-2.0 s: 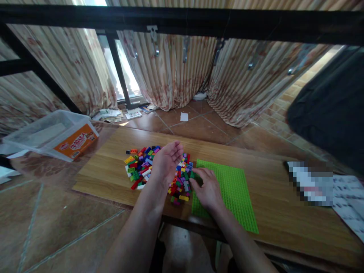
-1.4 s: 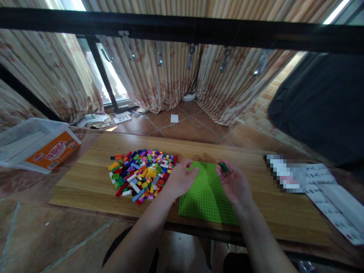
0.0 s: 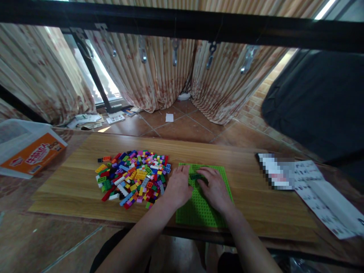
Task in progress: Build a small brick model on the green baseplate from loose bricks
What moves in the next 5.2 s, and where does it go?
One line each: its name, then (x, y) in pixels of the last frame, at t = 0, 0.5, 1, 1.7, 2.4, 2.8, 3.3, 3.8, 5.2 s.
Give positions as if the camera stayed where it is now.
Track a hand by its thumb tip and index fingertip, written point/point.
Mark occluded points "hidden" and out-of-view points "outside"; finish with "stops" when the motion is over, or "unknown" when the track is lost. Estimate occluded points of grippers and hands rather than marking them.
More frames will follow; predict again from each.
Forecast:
left hand: (188, 186)/(190, 168) (194, 174)/(195, 177) (189, 173)/(191, 183) (184, 174)/(188, 177) (184, 174)/(188, 177) (185, 174)/(188, 176) (186, 172)/(188, 175) (188, 171)/(186, 173) (185, 170)/(187, 175)
right hand: (200, 179)/(195, 173) (202, 174)/(196, 169) (198, 176)/(194, 175) (195, 177)/(192, 175) (195, 176)/(192, 174) (196, 175)/(193, 173) (195, 175)/(193, 173) (195, 175)/(192, 173) (196, 182)/(195, 180)

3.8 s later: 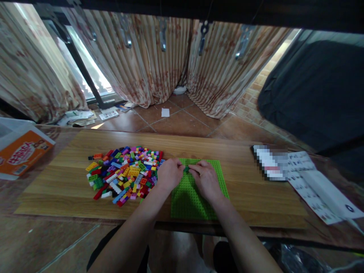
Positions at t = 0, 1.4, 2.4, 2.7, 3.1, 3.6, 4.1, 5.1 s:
left hand: (183, 166)/(181, 168) (179, 166)/(182, 170) (186, 174)/(183, 174) (186, 175)/(183, 175) (185, 174)/(183, 175) (187, 173)/(182, 175) (180, 170)/(184, 176) (180, 170)/(184, 176)
right hand: (190, 170)/(187, 168) (191, 177)/(190, 175) (190, 178)/(189, 177) (191, 178)/(190, 177) (190, 177)/(188, 176) (191, 177)/(189, 175) (185, 178)/(192, 182) (188, 177)/(186, 167)

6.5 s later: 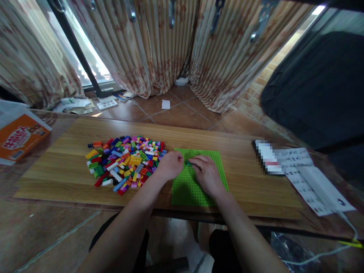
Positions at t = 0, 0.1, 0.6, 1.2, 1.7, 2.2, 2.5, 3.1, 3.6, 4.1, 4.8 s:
gray brick: hidden hidden hidden hidden hidden hidden hidden (158, 176) (158, 176) (177, 168) (201, 158)
left hand: (181, 160)/(184, 165) (181, 160)/(184, 165) (181, 160)/(185, 164) (186, 160)/(183, 162) (186, 163)/(185, 166) (185, 161)/(186, 165) (191, 170)/(192, 167) (192, 169)/(192, 166) (154, 137)/(158, 136) (153, 140)/(157, 141) (176, 152)/(181, 154)
right hand: (193, 164)/(186, 162) (193, 164)/(186, 162) (193, 164)/(186, 163) (191, 164)/(186, 163) (195, 178)/(187, 166) (209, 166)/(201, 158) (215, 163)/(209, 159) (208, 166)/(204, 164) (168, 174)/(169, 171) (157, 175)/(158, 177) (202, 157)/(199, 156)

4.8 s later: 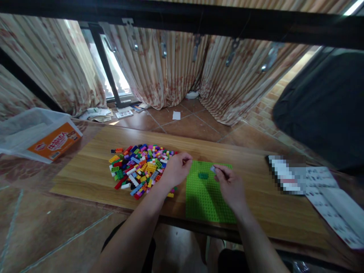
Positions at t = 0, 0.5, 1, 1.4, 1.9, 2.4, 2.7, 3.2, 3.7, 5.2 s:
gray brick: (214, 169) (213, 175) (214, 175) (212, 176) (212, 175) (210, 175) (210, 176) (210, 175) (210, 176) hidden
left hand: (190, 161)/(194, 164) (203, 178)/(206, 172) (203, 177)/(207, 174) (203, 178)/(207, 175) (207, 177)/(209, 175) (208, 177)/(209, 177) (207, 177)/(208, 177) (207, 177)/(208, 177) (208, 178)/(208, 174) (187, 154)/(190, 154)
right hand: (216, 169)/(211, 167) (216, 173)/(210, 172) (217, 179)/(211, 175) (214, 178)/(209, 175) (214, 178)/(208, 175) (214, 175)/(210, 175) (213, 175)/(210, 176) (212, 176)/(209, 176) (214, 175)/(210, 174) (207, 170)/(202, 170)

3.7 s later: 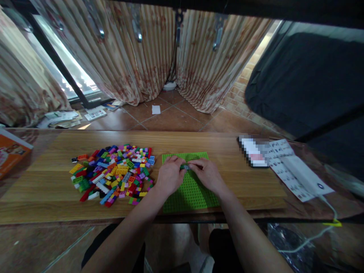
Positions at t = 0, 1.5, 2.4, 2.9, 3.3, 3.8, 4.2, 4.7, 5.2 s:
yellow narrow brick: (143, 194) hidden (140, 195) (148, 184) (158, 180) (199, 165) (196, 168) stops
left hand: (184, 169)/(185, 165) (158, 150)/(162, 148) (130, 144)/(135, 145) (136, 145)/(141, 144) (145, 146)/(150, 147) (167, 157)/(172, 159) (174, 160)/(178, 163) stops
right hand: (190, 165)/(186, 165) (179, 162)/(175, 163) (145, 195)/(142, 195) (153, 186)/(148, 184) (162, 183)/(155, 178) (200, 168)/(199, 165) (196, 172)/(196, 167) stops

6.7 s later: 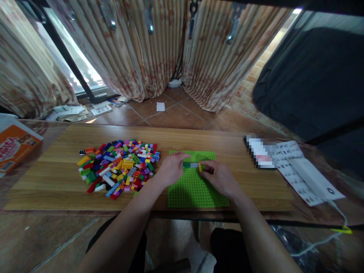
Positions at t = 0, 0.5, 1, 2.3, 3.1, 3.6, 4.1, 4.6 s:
left hand: (182, 161)/(193, 159) (183, 161)/(191, 159) (182, 160)/(190, 158) (189, 176)/(200, 172) (163, 146)/(168, 141) (143, 137)/(145, 133) (142, 138)/(145, 135) (148, 140)/(150, 137)
right hand: (201, 173)/(198, 165) (201, 172)/(198, 165) (201, 173)/(198, 165) (201, 172)/(197, 165) (208, 157)/(203, 155) (162, 178)/(159, 178) (151, 172)/(151, 170) (162, 170)/(158, 167)

